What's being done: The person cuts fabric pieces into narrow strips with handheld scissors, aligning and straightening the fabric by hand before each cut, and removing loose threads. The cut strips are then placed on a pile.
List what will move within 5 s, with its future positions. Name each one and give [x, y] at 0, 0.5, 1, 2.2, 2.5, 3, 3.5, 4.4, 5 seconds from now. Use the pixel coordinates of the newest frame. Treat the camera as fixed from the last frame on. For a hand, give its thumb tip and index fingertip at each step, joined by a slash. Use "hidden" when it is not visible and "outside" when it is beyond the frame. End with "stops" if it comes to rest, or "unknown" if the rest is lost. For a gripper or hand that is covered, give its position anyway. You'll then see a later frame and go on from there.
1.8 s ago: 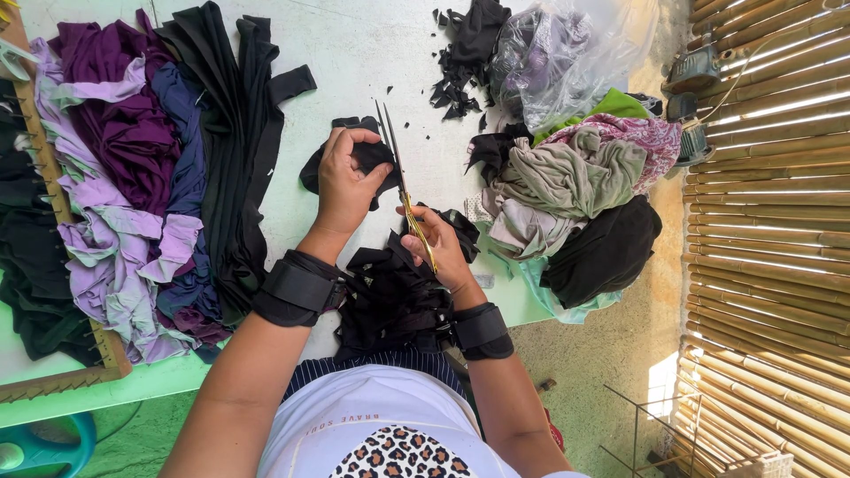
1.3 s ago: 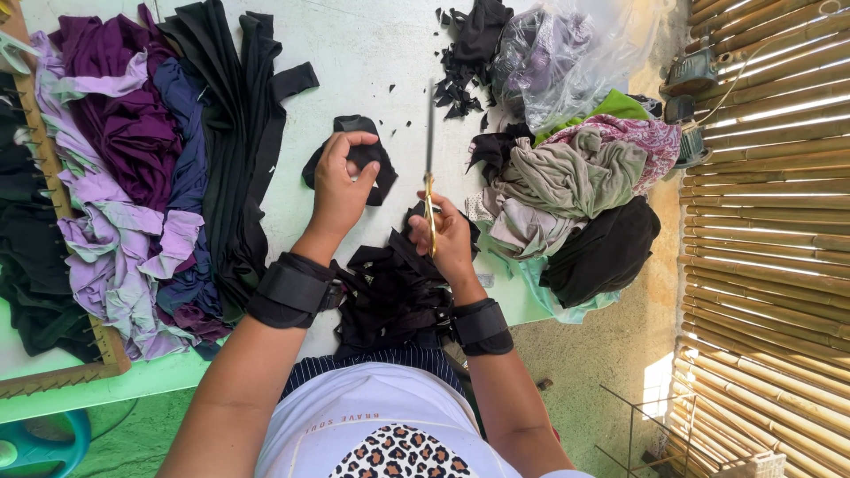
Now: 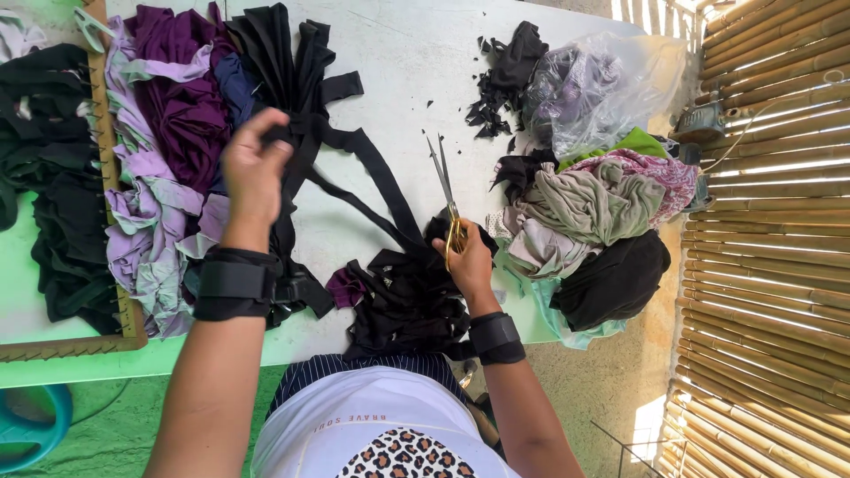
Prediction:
gold-handled scissors: [452, 207] [410, 170] [426, 210] [419, 163] [425, 159] [420, 202] [418, 203] [446, 189] [452, 155]
black fabric strip: [356, 149] [379, 186] [377, 196] [383, 190] [380, 194] [388, 191] [394, 195] [398, 192] [399, 187]
left hand: [288, 148]/[279, 114] [372, 204]/[379, 151] [348, 172]/[346, 128] [395, 202]/[397, 162] [399, 201]/[396, 180] [393, 166]/[382, 149] [403, 172]/[392, 148] [397, 165]/[404, 149] [404, 197]/[422, 165]
right hand: [434, 244]/[456, 222] [388, 219]/[404, 182] [410, 255]/[425, 222] [398, 211]/[418, 179] [407, 205]/[426, 173] [407, 241]/[424, 209] [406, 244]/[421, 216] [424, 226]/[437, 201] [414, 196]/[439, 163]

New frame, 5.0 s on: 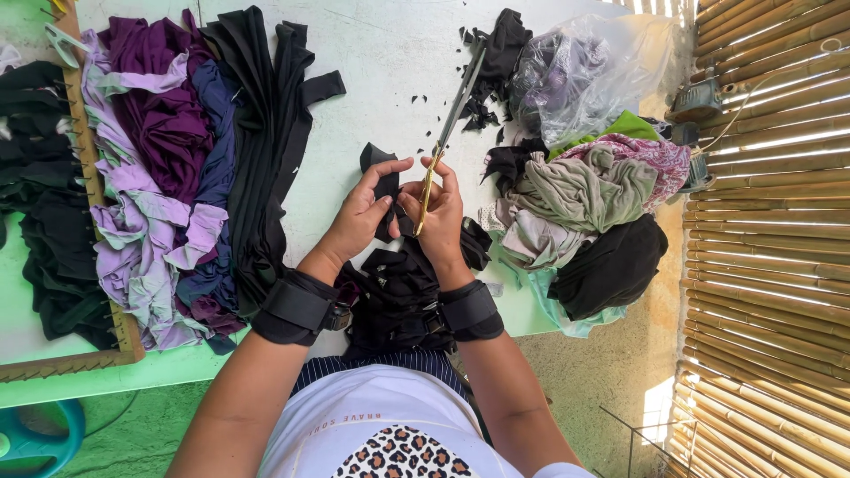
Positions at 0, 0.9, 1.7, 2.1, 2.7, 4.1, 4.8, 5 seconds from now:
gold-handled scissors: [437, 153] [403, 206] [429, 183] [397, 172] [397, 192] [409, 227] [406, 252] [405, 252]
black fabric strip: [385, 189] [380, 202] [386, 196] [362, 189] [333, 169] [349, 187] [353, 185] [355, 185]
left hand: [390, 199]/[406, 165] [385, 173]/[378, 166] [383, 181]/[390, 165] [349, 190]/[344, 136] [330, 179]/[311, 120] [346, 182]/[346, 152] [356, 227]/[367, 211] [357, 225]/[362, 215]
right hand: [402, 197]/[425, 162] [393, 249]/[409, 214] [403, 221]/[421, 191] [375, 223]/[392, 185] [379, 237]/[398, 202] [412, 268]/[415, 234] [424, 291]/[408, 263] [422, 289]/[408, 267]

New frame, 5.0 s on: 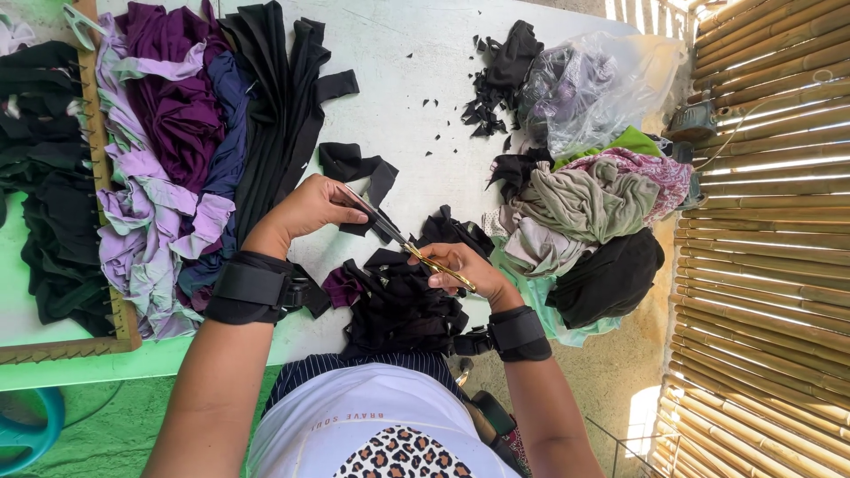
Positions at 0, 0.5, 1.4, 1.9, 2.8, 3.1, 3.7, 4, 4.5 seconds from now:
gold-handled scissors: [410, 248] [425, 220] [419, 208] [407, 206] [437, 158] [440, 144] [419, 186] [401, 204] [403, 205]
black fabric strip: [364, 179] [365, 181] [375, 190] [378, 191] [371, 177] [366, 172] [375, 192] stops
left hand: [364, 219]/[369, 210] [366, 218]/[369, 209] [372, 174]/[375, 173] [379, 174]/[376, 171] [404, 187]/[403, 181] [408, 201]/[399, 193] [367, 170]/[364, 166] [371, 173]/[365, 176] [375, 174]/[374, 173]
right hand: [427, 285]/[412, 263] [425, 267]/[417, 242] [403, 250]/[419, 212] [399, 253]/[417, 219] [407, 209]/[429, 171] [410, 188]/[435, 155] [404, 233]/[426, 192] [390, 254]/[408, 210] [397, 253]/[415, 215]

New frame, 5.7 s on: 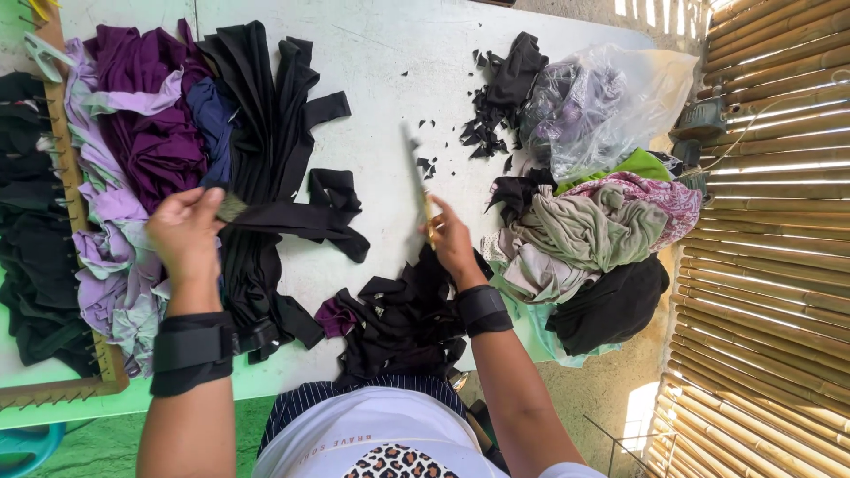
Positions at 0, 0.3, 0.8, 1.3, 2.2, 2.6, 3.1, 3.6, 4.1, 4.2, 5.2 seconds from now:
gold-handled scissors: [425, 194] [424, 170] [394, 161] [396, 176] stops
black fabric strip: [308, 219] [291, 221] [321, 206] [337, 234] [273, 308] [299, 292] [266, 284] [279, 288] [274, 290] [273, 292] [292, 302]
long black fabric strip: hidden hidden hidden hidden hidden hidden [413, 269] [393, 278] [398, 273] [397, 271] [398, 299]
left hand: [218, 193]/[206, 190] [213, 200]/[203, 193] [318, 211]/[310, 208] [338, 260]/[326, 226] [381, 248]/[402, 232] [412, 247]/[415, 260] [328, 231]/[325, 242] [385, 267]/[366, 267] [370, 256]/[364, 261] [371, 256]/[363, 260] [377, 265]/[411, 267]
right hand: [423, 229]/[429, 197] [421, 204]/[430, 172] [390, 207]/[394, 179] [405, 198]/[405, 194] [395, 267]/[390, 263] [424, 257]/[424, 253] [404, 276]/[416, 265] [378, 277]/[385, 270] [377, 273]/[382, 257] [380, 266]/[382, 259] [407, 261]/[408, 260]

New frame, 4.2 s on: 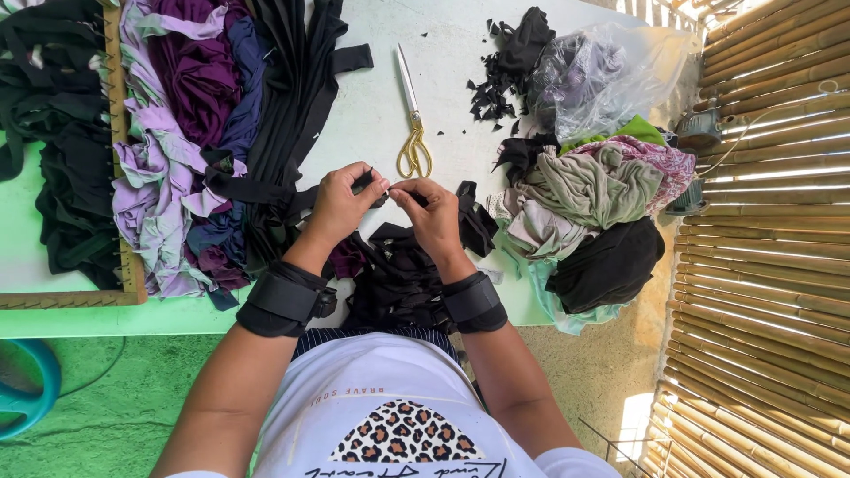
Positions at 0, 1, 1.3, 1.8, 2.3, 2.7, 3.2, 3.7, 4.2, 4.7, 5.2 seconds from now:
black fabric strip: [292, 200] [310, 203] [310, 201] [309, 200] [309, 199] [309, 199] [313, 197] [308, 199] stops
long black fabric strip: [409, 202] [409, 217] [421, 209] [430, 205] [422, 200] [422, 196] [420, 193] [416, 186] [414, 196] stops
left hand: [387, 179]/[379, 185] [393, 182]/[424, 190] [399, 183]/[426, 190] [404, 180]/[405, 182] [404, 182]/[406, 173] [401, 180]/[401, 176] [411, 185]/[406, 180] [396, 176]/[393, 175] [392, 176]/[394, 175] [398, 177]/[400, 176] [402, 188]/[407, 169]
right hand: [393, 194]/[396, 189] [421, 178]/[422, 179] [428, 179]/[428, 182] [427, 173]/[426, 172] [408, 182]/[410, 179] [411, 179]/[411, 178] [421, 173]/[419, 174] [405, 195]/[407, 172] [402, 192]/[402, 183] stops

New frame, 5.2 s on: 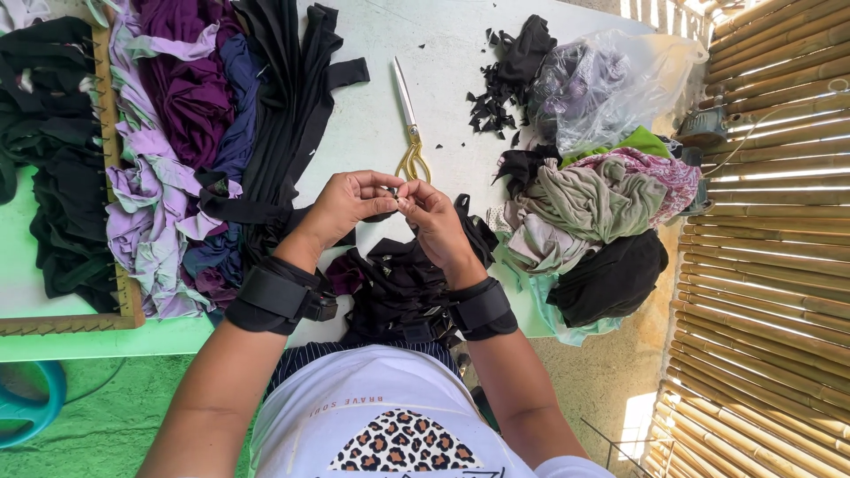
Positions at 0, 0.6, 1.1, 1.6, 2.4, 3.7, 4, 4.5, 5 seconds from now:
left hand: [396, 201]/[401, 181] [388, 198]/[389, 194] [389, 202]/[387, 198] [394, 191]/[393, 178] [384, 184]/[392, 194] [391, 186]/[383, 184] [386, 191]/[379, 185] [391, 198]/[382, 188] [379, 214]/[363, 212]
right hand: [400, 199]/[400, 195] [396, 198]/[399, 194] [395, 197]/[394, 194] [396, 192]/[400, 188] [396, 191]/[396, 183] [401, 197]/[405, 189] [401, 207]/[404, 201] [391, 198]/[385, 210] [397, 219]/[399, 219]

